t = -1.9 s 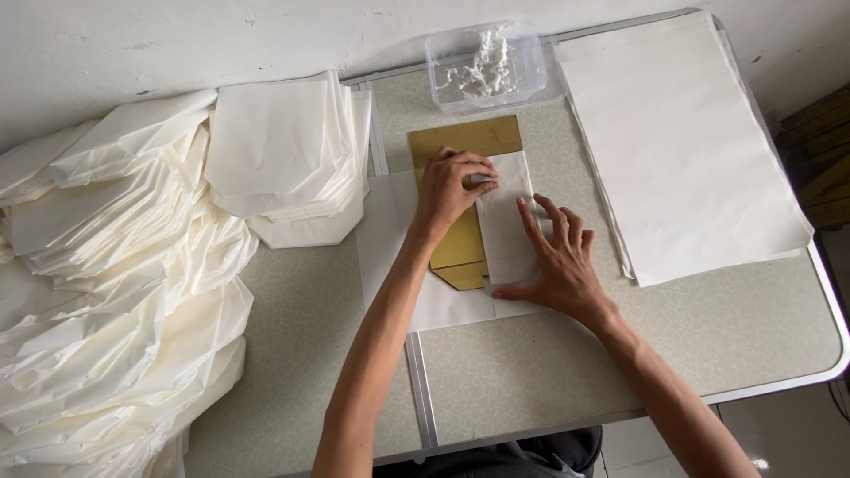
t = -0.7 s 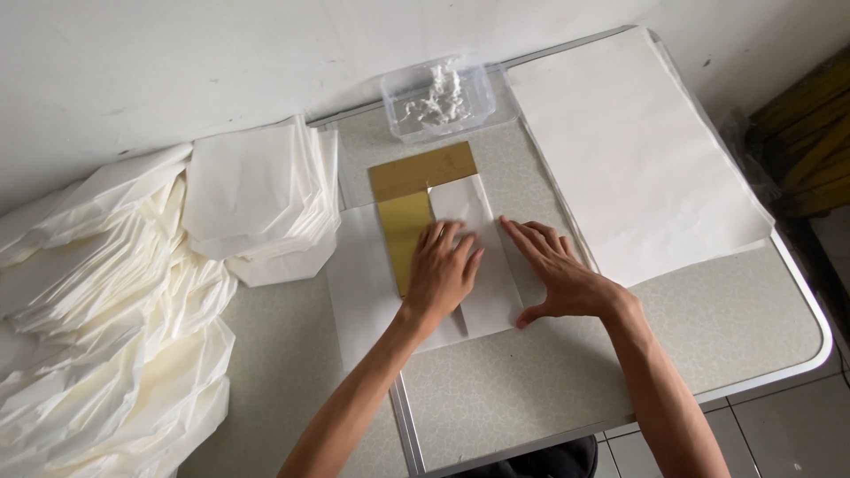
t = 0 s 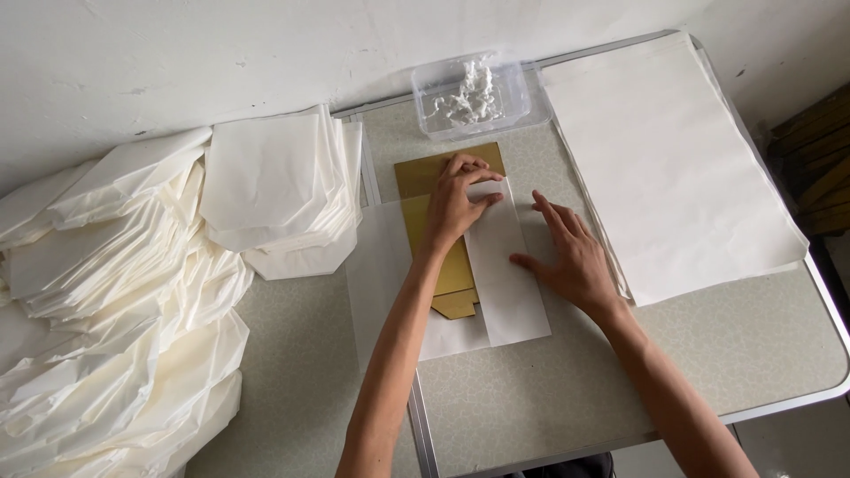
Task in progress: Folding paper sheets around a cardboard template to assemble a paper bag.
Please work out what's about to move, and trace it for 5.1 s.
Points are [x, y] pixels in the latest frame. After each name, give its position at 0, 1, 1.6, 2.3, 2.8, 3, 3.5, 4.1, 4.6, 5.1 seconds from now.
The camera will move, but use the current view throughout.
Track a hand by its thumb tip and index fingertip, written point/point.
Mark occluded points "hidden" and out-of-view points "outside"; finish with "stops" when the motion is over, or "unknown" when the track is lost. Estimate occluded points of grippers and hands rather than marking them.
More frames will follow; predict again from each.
left hand: [504, 196]/[501, 178] [495, 194]/[504, 188] [488, 185]/[487, 175] [489, 182]/[485, 167] [488, 186]/[487, 173] [487, 183]/[486, 171] [486, 180]/[486, 168] [484, 182]/[488, 171] [485, 180]/[489, 172] [485, 184]/[486, 181]
right hand: [510, 258]/[536, 190] [514, 285]/[522, 196] [509, 287]/[535, 187] [462, 233]/[500, 138] [470, 294]/[499, 197] [472, 325]/[493, 218] [470, 245]/[513, 155] [466, 244]/[507, 154] [504, 194]/[524, 137] [510, 233]/[500, 197]

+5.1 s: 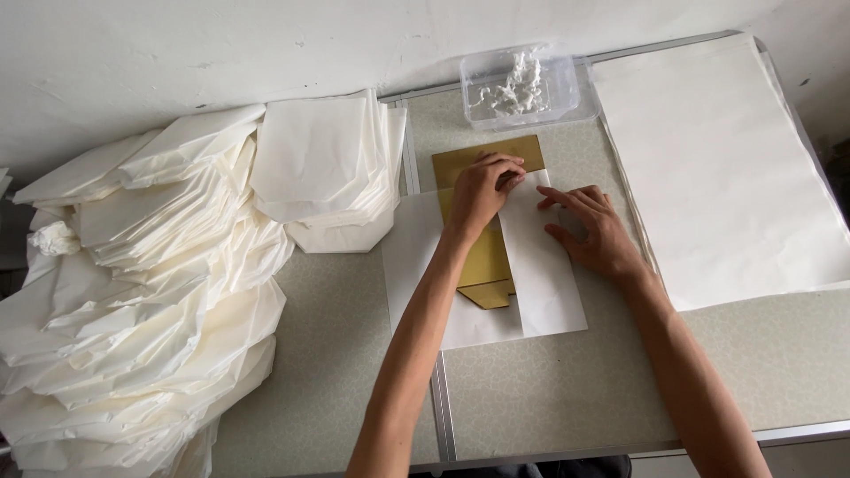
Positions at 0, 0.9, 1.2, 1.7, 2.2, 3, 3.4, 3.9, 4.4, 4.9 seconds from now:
left hand: [523, 177]/[524, 174] [511, 248]/[501, 199] [510, 247]/[501, 197] [501, 241]/[502, 199] [501, 239]/[503, 199] [505, 238]/[488, 196] stops
right hand: [545, 227]/[538, 191] [542, 229]/[531, 200] [536, 190]/[536, 158] [511, 135]/[523, 80] [509, 134]/[524, 82] [516, 197]/[498, 182] [516, 195]/[496, 176] [514, 197]/[495, 171] [515, 201]/[493, 183] [514, 200]/[491, 184]

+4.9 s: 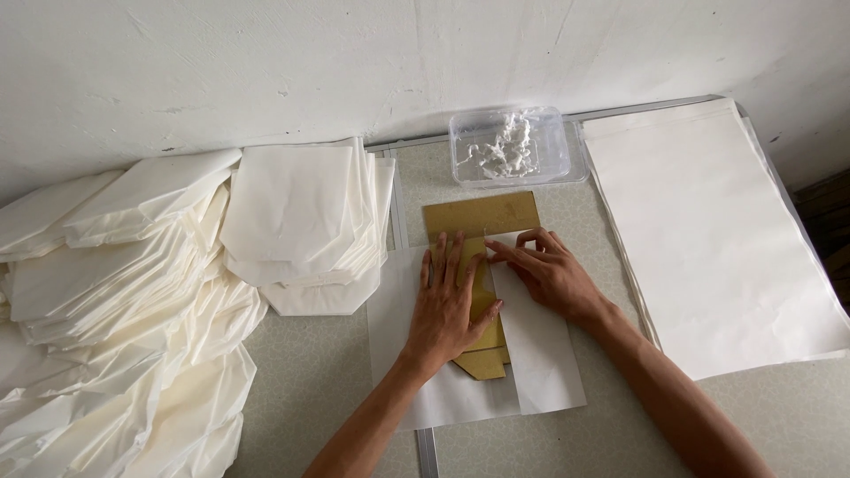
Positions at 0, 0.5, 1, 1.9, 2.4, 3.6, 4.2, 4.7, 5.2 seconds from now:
right hand: [509, 261]/[486, 245] [514, 266]/[497, 263] [518, 260]/[495, 261] [522, 273]/[493, 267] [499, 263]/[488, 242] [524, 267]/[490, 255] [529, 271]/[503, 281] [529, 275]/[508, 283] [523, 284]/[504, 297]

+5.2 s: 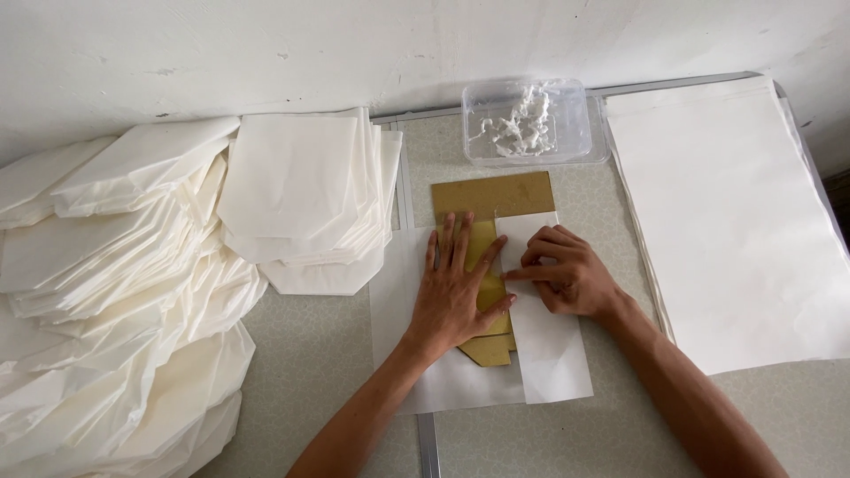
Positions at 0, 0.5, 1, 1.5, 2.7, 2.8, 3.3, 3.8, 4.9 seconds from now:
left hand: [516, 299]/[504, 239] [515, 299]/[505, 239] [514, 300]/[505, 240] [514, 300]/[504, 238] [523, 323]/[503, 239] [522, 323]/[502, 239] [524, 323]/[501, 238] [519, 316]/[498, 233] [475, 278]/[501, 234]
right hand: [534, 271]/[514, 284] [535, 273]/[512, 289] [534, 259]/[513, 279] [531, 258]/[511, 268] [543, 252]/[516, 262] [537, 253]/[515, 258] [512, 174]/[532, 122] [508, 168]/[534, 113] [531, 312]/[510, 298]

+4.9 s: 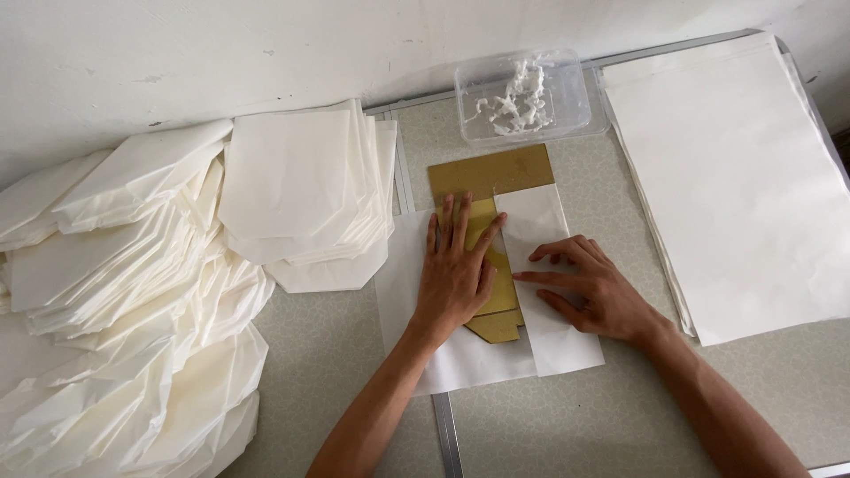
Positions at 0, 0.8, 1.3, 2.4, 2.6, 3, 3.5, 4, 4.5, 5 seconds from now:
right hand: [540, 292]/[518, 279] [539, 291]/[516, 284] [536, 295]/[514, 275] [551, 299]/[522, 282] [553, 311]/[527, 289] [537, 304]/[527, 298] [538, 301]/[527, 295] [546, 302]/[530, 299] [551, 314]/[533, 315] [539, 304]/[519, 279]

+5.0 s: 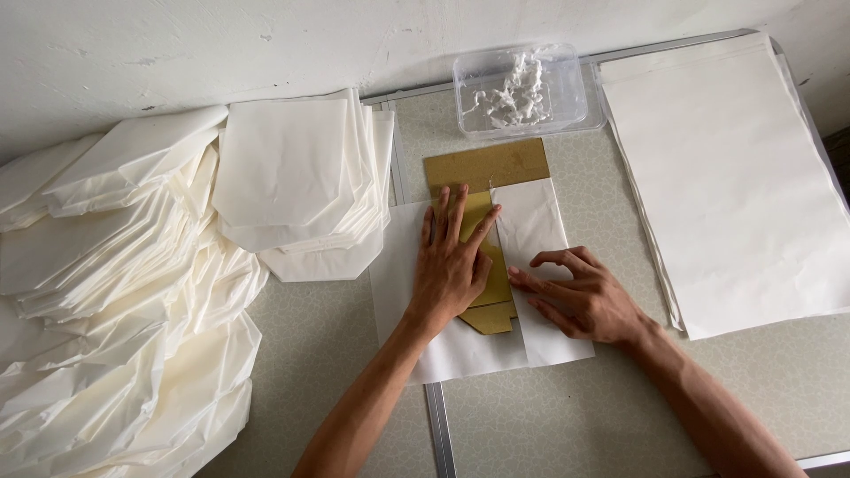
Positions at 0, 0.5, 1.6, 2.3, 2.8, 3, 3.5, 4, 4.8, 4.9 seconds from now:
right hand: [532, 297]/[513, 272] [564, 286]/[531, 271] [557, 286]/[531, 291] [510, 146]/[521, 74] [505, 150]/[531, 77] [529, 113]/[516, 88] [537, 330]/[524, 324] [530, 342]/[526, 338] [540, 377]/[513, 366] [561, 349]/[535, 349]

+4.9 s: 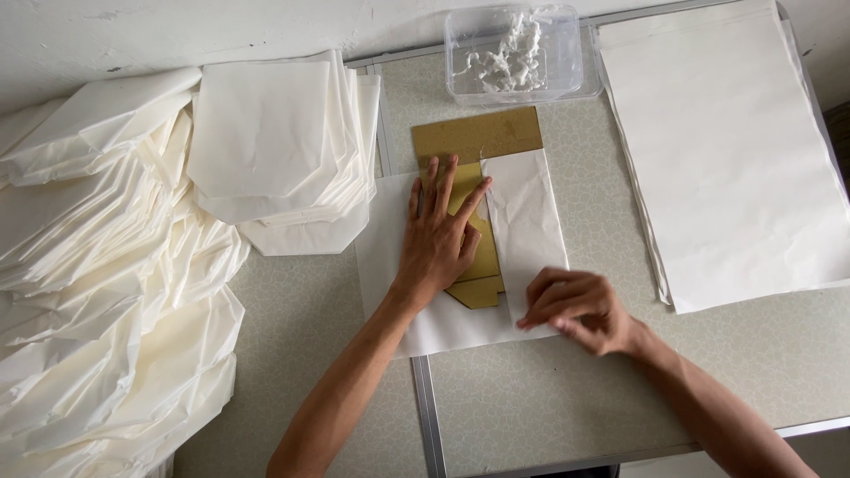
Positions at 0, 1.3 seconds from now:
right hand: [547, 324]/[521, 325] [525, 353]/[515, 355]

